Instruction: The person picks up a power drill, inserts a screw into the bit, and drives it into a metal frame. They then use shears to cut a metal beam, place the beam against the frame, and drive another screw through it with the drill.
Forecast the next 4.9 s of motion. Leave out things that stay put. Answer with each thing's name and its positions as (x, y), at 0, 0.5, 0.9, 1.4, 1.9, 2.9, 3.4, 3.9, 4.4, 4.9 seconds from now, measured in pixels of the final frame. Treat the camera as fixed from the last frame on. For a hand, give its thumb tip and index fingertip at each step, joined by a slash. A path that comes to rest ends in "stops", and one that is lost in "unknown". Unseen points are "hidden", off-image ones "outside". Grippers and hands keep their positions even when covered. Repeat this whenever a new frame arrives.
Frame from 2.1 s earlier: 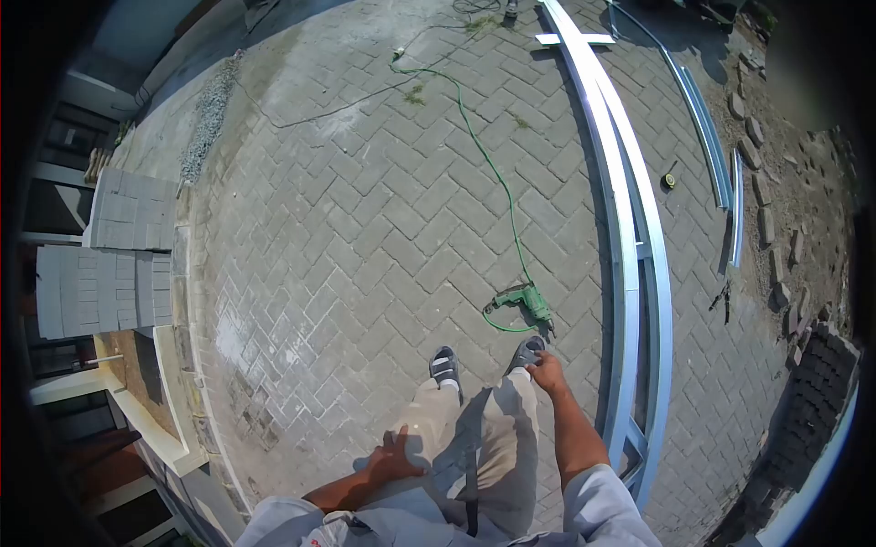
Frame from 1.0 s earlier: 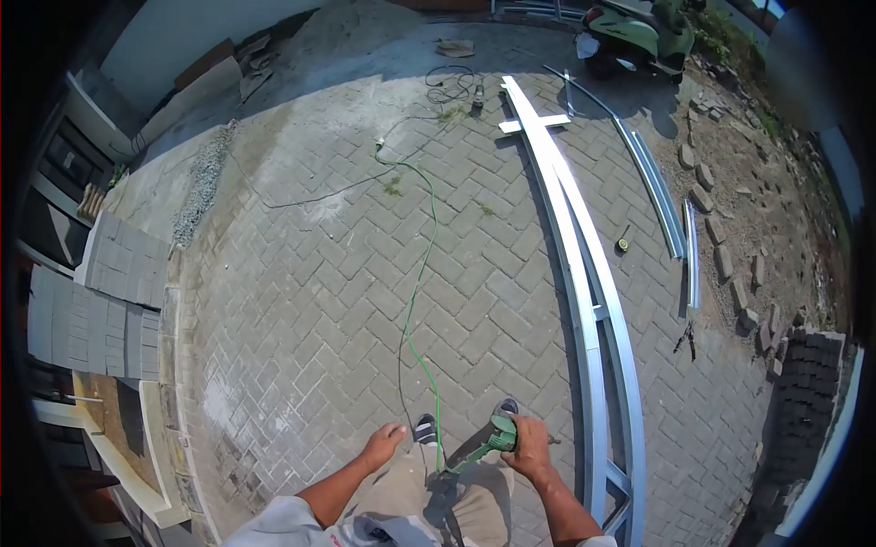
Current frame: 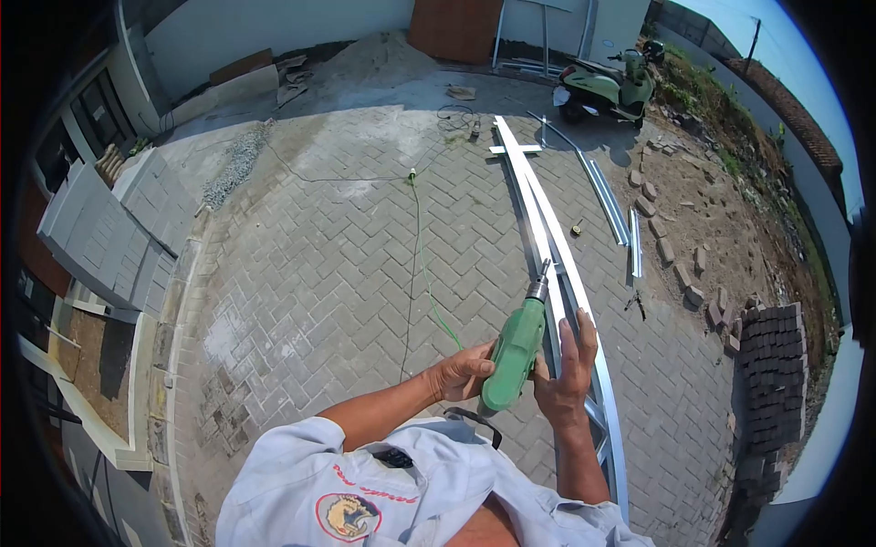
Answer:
green corded power drill: (517, 349) (453, 530) outside hidden hidden hidden hidden hidden hidden hidden
left hand: (493, 364)/(529, 343) outside/(462, 524) outside outside unknown
right hand: (534, 359)/(559, 323) outside/(476, 536) outside unknown

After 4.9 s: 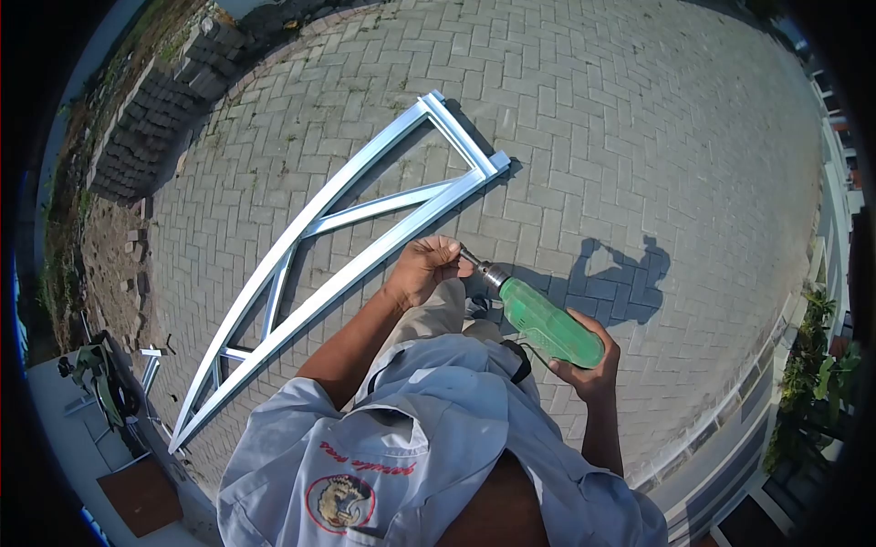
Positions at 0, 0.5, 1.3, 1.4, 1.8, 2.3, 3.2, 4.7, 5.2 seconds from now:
green corded power drill: (545, 321) (541, 234) (593, 130) (593, 131) (584, 148) (560, 147) (544, 148) stops
short silver metal beam: (460, 134) (460, 134) (460, 134) (460, 134) (460, 134) (460, 134) (462, 142) (436, 120) (436, 121)
small screw: (460, 248) (463, 179) (564, 94) (566, 96) (574, 117) (566, 122) (546, 127) (540, 132) (541, 132)
left hand: (456, 245)/(461, 253) (458, 175)/(467, 185) (412, 144)/(405, 146) (410, 127)/(406, 131) (409, 92)/(405, 99) (393, 89)/(393, 92) (457, 120)/(477, 119) (448, 120)/(453, 117) (447, 120)/(451, 117)
right hand: (549, 364)/(570, 314) (551, 269)/(565, 230) (591, 143)/(606, 134) (590, 144)/(606, 135) (575, 158)/(597, 155) (544, 153)/(572, 155) (535, 155)/(553, 150) (535, 146)/(550, 153) (539, 147)/(552, 155)

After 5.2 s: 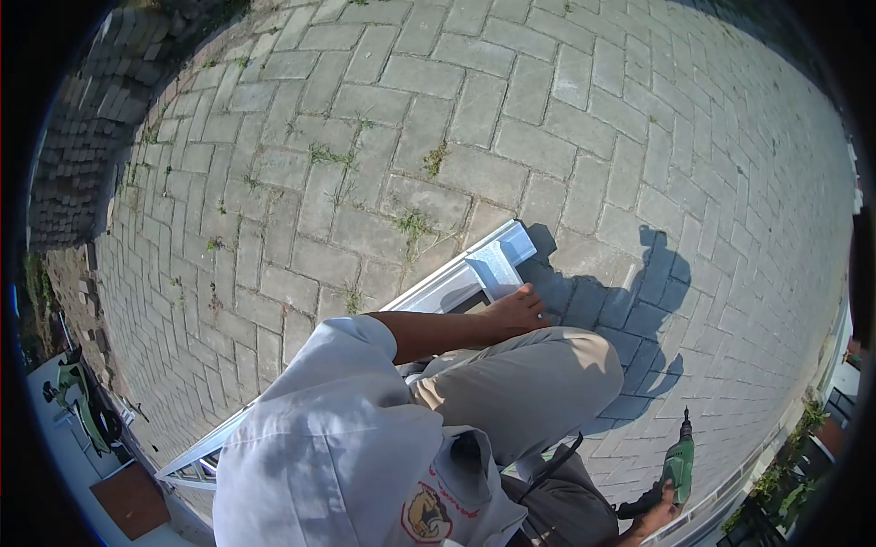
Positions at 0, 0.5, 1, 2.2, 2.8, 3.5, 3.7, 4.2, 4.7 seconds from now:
green corded power drill: (679, 466) (674, 475) (674, 478) (647, 542) outside outside outside hidden hidden
short silver metal beam: (500, 276) (493, 272) (513, 306) (559, 395) (547, 371) stops
small screw: (686, 409) (686, 416) (690, 419) (686, 507) (679, 517) (671, 528) hidden hidden hidden
left hand: (534, 330)/(544, 319) (522, 329)/(555, 311) (458, 312)/(440, 260) (553, 422)/(574, 389) (595, 387)/(588, 376) (599, 390)/(591, 380) stops
right hand: (671, 482)/(678, 481) (667, 492)/(676, 489) (665, 497)/(677, 494) outside outside stops

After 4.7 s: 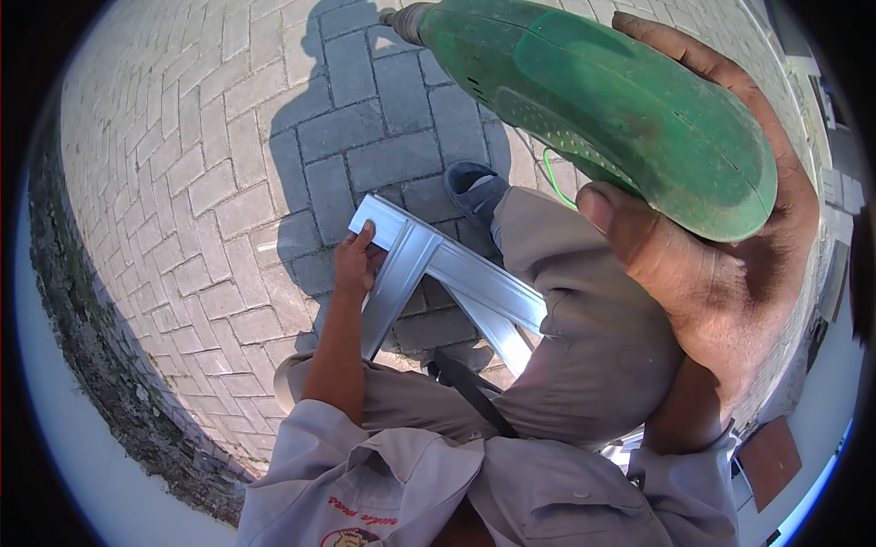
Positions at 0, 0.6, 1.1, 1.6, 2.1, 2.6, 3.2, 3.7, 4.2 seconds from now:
green corded power drill: hidden (590, 96) (587, 100) (610, 107) (582, 99) (555, 107) (494, 113) (522, 106) (502, 95)
short silver metal beam: (391, 284) (391, 284) (391, 284) (391, 284) (391, 284) (391, 284) (407, 267) stops
small screw: hidden (367, 21) (361, 28) (390, 29) (370, 50) (356, 67) (293, 86) (311, 53) (314, 65)
left hand: (370, 222)/(375, 221) (370, 223)/(374, 222) (371, 224)/(374, 223) (371, 221)/(375, 222) (374, 219)/(377, 221) (372, 221)/(378, 222) (421, 288)/(387, 256) stops

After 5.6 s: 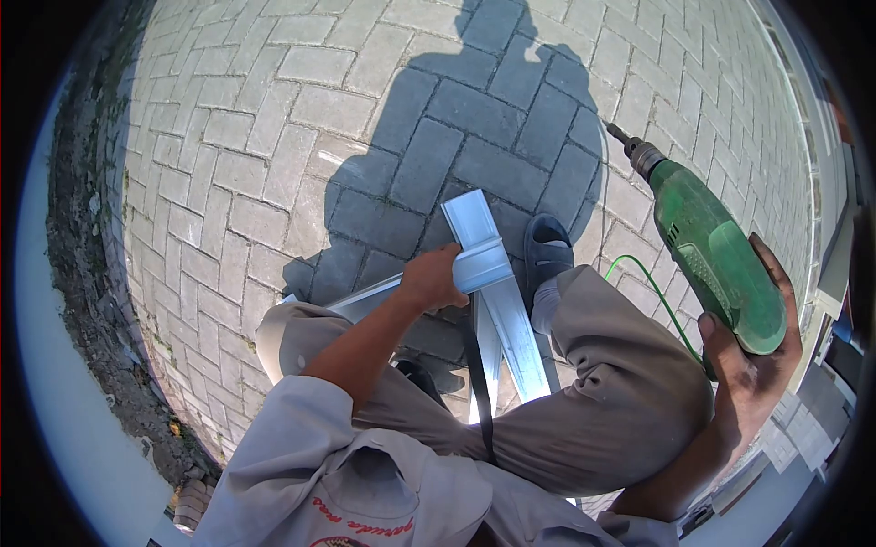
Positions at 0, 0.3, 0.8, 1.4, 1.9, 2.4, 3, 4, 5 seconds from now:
green corded power drill: (712, 249) (712, 251) (707, 238) (694, 240) (657, 263) (646, 286) (530, 296) (517, 291) (490, 291)
short silver metal beam: (394, 286) (393, 283) (393, 284) (394, 285) (463, 267) (461, 264) (401, 282) (400, 285) (401, 290)
small screw: (605, 123) (608, 123) (595, 119) (578, 127) (569, 178) (592, 212) (464, 264) (458, 264) (443, 258)
right hand: (718, 328)/(755, 242) (715, 321)/(755, 238) (714, 316)/(750, 234) (706, 314)/(738, 231) (664, 325)/(689, 240) (649, 342)/(672, 265) (568, 346)/(544, 275) (555, 334)/(526, 271) (520, 335)/(496, 270)

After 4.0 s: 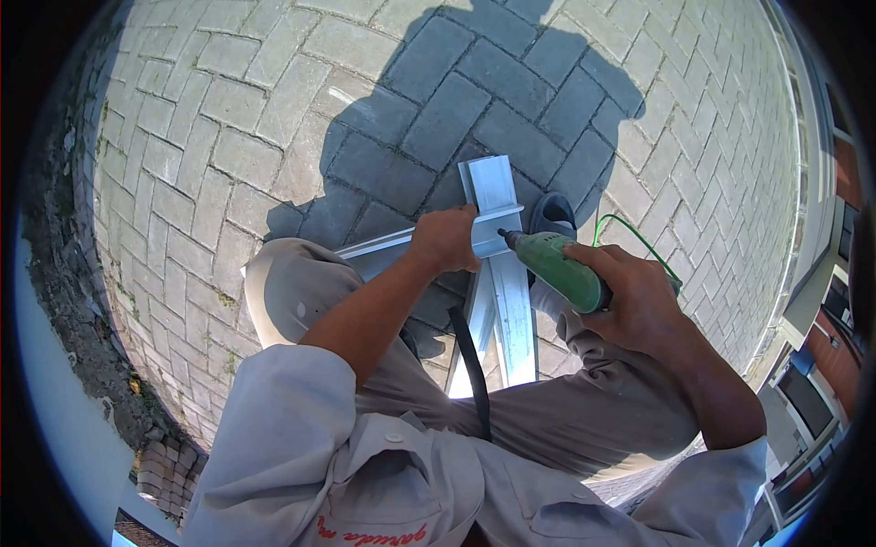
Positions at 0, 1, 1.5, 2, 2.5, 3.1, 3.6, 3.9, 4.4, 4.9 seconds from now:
green corded power drill: (558, 269) (530, 265) (531, 260) (530, 258) (531, 259) (530, 256) (530, 254) (530, 253) (527, 253) (529, 261)
small screw: (500, 231) (481, 223) (480, 217) (478, 217) (477, 217) (478, 217) (477, 216) (476, 216) (478, 217) (484, 226)
right hand: (588, 317)/(573, 251) (557, 314)/(541, 245) (562, 308)/(543, 240) (560, 306)/(542, 237) (559, 305)/(541, 238) (559, 303)/(541, 236) (558, 303)/(542, 235) (559, 301)/(542, 232) (556, 301)/(539, 234) (553, 305)/(544, 250)

